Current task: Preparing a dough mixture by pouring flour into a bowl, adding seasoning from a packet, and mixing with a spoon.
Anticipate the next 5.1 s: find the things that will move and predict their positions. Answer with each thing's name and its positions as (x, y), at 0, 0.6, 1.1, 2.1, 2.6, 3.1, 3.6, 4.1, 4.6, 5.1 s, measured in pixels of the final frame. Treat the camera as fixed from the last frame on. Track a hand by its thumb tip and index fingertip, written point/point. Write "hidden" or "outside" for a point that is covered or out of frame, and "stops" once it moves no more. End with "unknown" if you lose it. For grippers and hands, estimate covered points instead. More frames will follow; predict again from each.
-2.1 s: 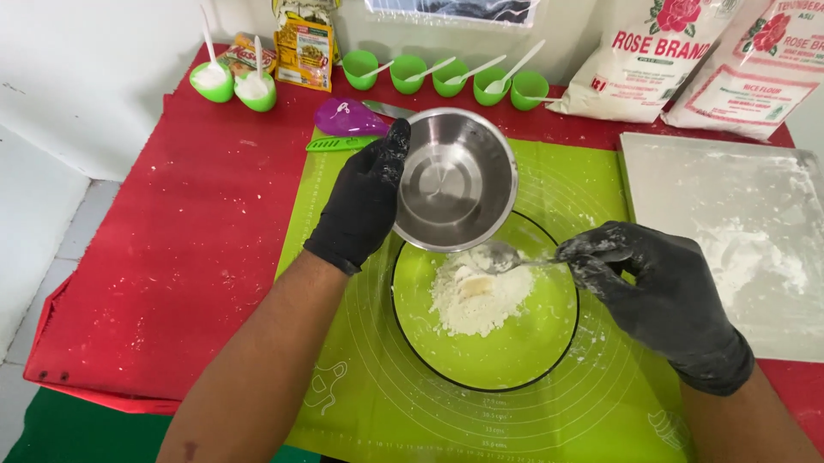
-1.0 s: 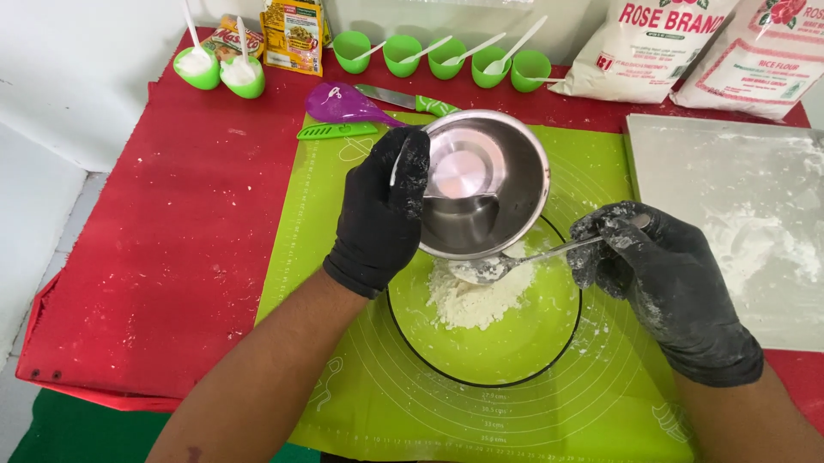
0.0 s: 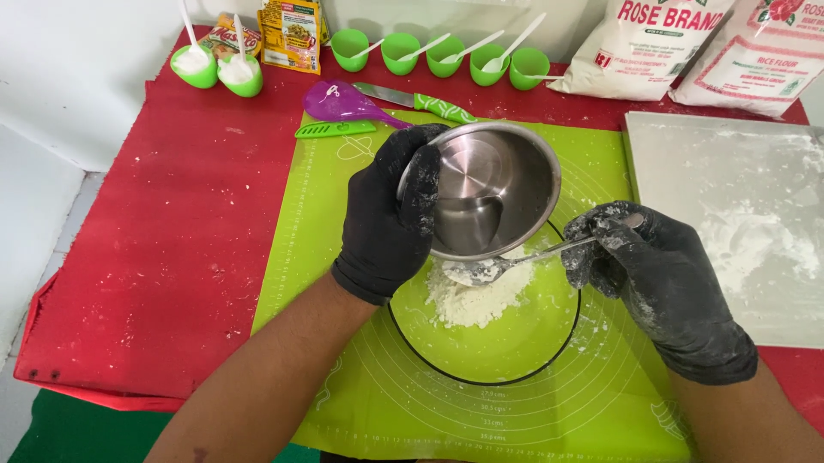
stainless steel bowl: (480, 190) (485, 193) (488, 196) (490, 198) (493, 201) (495, 202) (496, 203) (497, 202) (480, 184) (472, 179)
metal spoon: (543, 253) (544, 254) (545, 255) (545, 254) (542, 254) (539, 253) (538, 254) (539, 254) (549, 249) (565, 240)
left hand: (428, 155)/(441, 137) (432, 161)/(440, 138) (435, 164)/(446, 140) (440, 168)/(447, 141) (444, 168)/(449, 144) (446, 171)/(453, 145) (449, 173)/(454, 144) (448, 172)/(454, 145) (422, 151)/(436, 137) (408, 149)/(422, 136)
right hand: (600, 226)/(577, 232) (602, 224)/(579, 230) (604, 224)/(580, 231) (603, 223)/(578, 234) (597, 226)/(574, 243) (591, 225)/(572, 245) (591, 229)/(572, 244) (590, 226)/(574, 254) (613, 222)/(586, 223) (625, 212)/(597, 223)

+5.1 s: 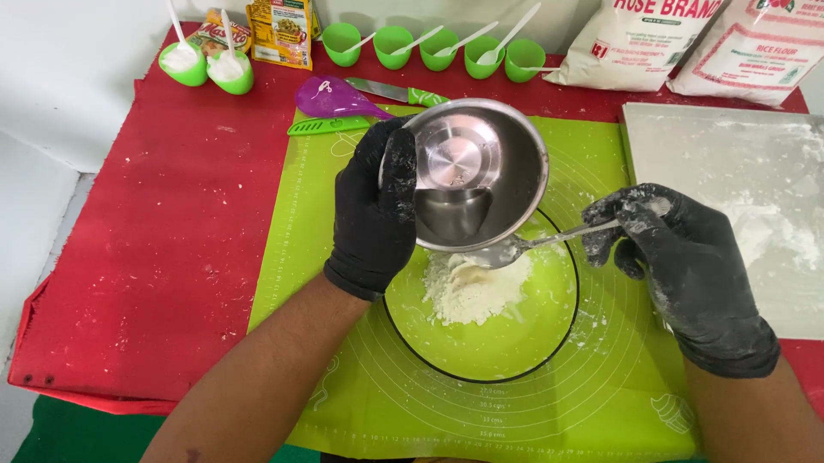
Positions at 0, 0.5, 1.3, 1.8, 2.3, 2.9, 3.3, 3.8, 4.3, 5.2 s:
stainless steel bowl: (466, 175) (465, 174) (462, 169) (469, 178) (474, 183) (479, 186) (481, 187) stops
metal spoon: (561, 235) (557, 229) (567, 233) (545, 247) stops
left hand: (400, 145)/(415, 132) (399, 143)/(416, 132) (389, 143)/(401, 124) (407, 143)/(422, 128) (416, 148)/(428, 128) (421, 153)/(433, 131) (424, 156)/(436, 132) (425, 158)/(436, 131) (428, 159)/(437, 133) (429, 163)/(440, 136)
right hand: (622, 206)/(594, 217) (612, 223)/(588, 217) (631, 201)/(596, 211) (603, 214)/(574, 224) stops

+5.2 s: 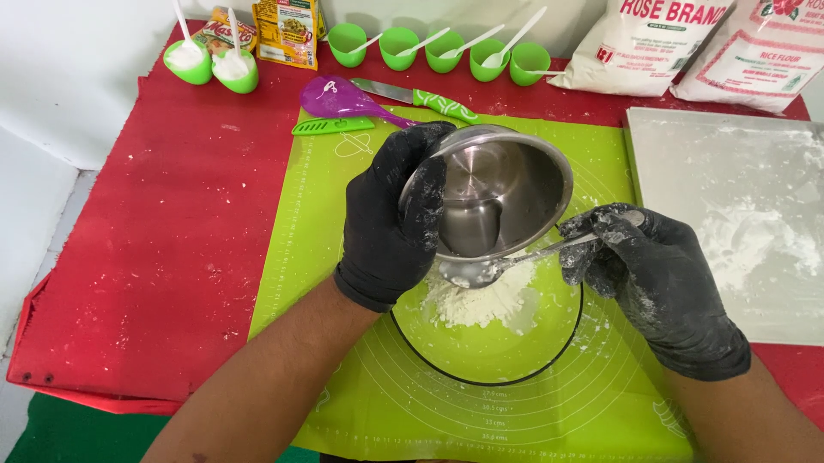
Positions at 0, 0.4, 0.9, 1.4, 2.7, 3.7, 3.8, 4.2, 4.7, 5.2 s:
stainless steel bowl: (487, 193) (487, 192) (489, 193) (488, 194) (353, 139) (174, 170) stops
metal spoon: (542, 251) (542, 250) (541, 250) (540, 250) (569, 253) (553, 233) (546, 233) (548, 227) (544, 231) (542, 230)
left hand: (432, 163)/(443, 136) (433, 163)/(442, 134) (434, 164)/(445, 136) (437, 166)/(444, 137) (282, 118)/(282, 77) (126, 128)/(146, 169) (130, 126)/(143, 166) (92, 126)/(100, 129) (345, 145)/(344, 109) (443, 197)/(451, 162)
right hand: (600, 221)/(572, 228) (600, 222)/(575, 226) (599, 223)/(574, 226) (600, 222)/(573, 226) (635, 278)/(605, 263) (618, 229)/(590, 235) (614, 236)/(588, 237) (613, 257)/(587, 241) (604, 257)/(579, 248) (574, 272)/(563, 248)

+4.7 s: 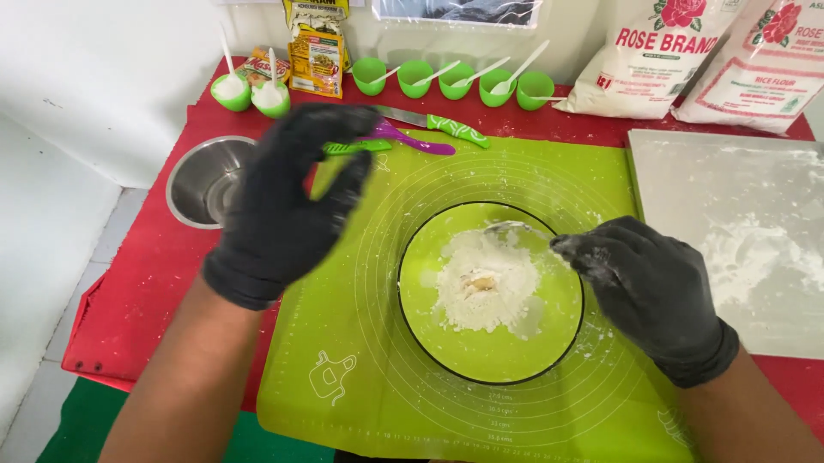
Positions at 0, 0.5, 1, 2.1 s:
left hand: (365, 155)/(365, 125) (450, 203)/(457, 173) (438, 217)/(451, 201) (438, 215)/(441, 213)
right hand: (596, 257)/(573, 249) (569, 272)/(558, 250) (576, 260)/(561, 246) (573, 268)/(554, 259)

